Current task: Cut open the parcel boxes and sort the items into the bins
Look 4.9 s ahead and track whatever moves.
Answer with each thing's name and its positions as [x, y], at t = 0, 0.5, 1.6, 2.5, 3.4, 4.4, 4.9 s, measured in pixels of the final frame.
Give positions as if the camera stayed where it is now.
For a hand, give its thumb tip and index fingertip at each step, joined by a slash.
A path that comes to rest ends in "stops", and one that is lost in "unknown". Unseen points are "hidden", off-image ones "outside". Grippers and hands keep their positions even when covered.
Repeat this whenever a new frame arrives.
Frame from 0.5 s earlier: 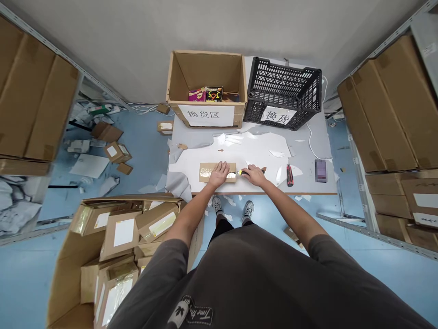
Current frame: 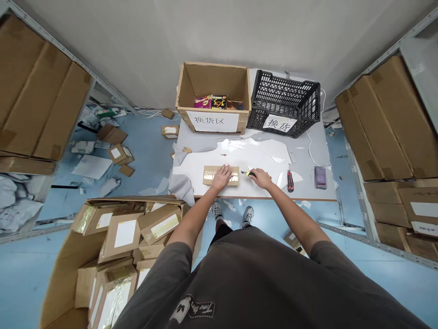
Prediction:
yellow and black utility knife: [251, 174] hidden [245, 171] [247, 178] [249, 187] [247, 182] [245, 180]
left hand: [232, 175]/[233, 170] [214, 175]/[211, 168] [224, 185]/[228, 175] [228, 185]/[230, 167] [227, 186]/[231, 172] [229, 175]/[233, 166] [229, 176]/[232, 168]

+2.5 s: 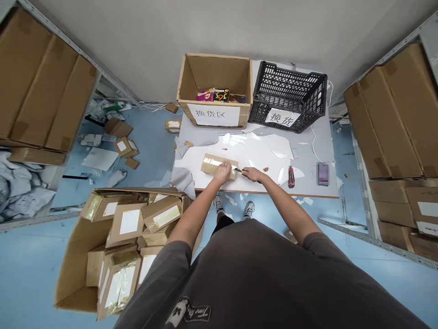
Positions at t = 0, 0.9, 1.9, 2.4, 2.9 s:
yellow and black utility knife: [246, 173] [248, 182] [246, 177] [244, 175] [245, 172]
left hand: [228, 180]/[230, 162] [227, 180]/[231, 167] [229, 170]/[233, 161] stops

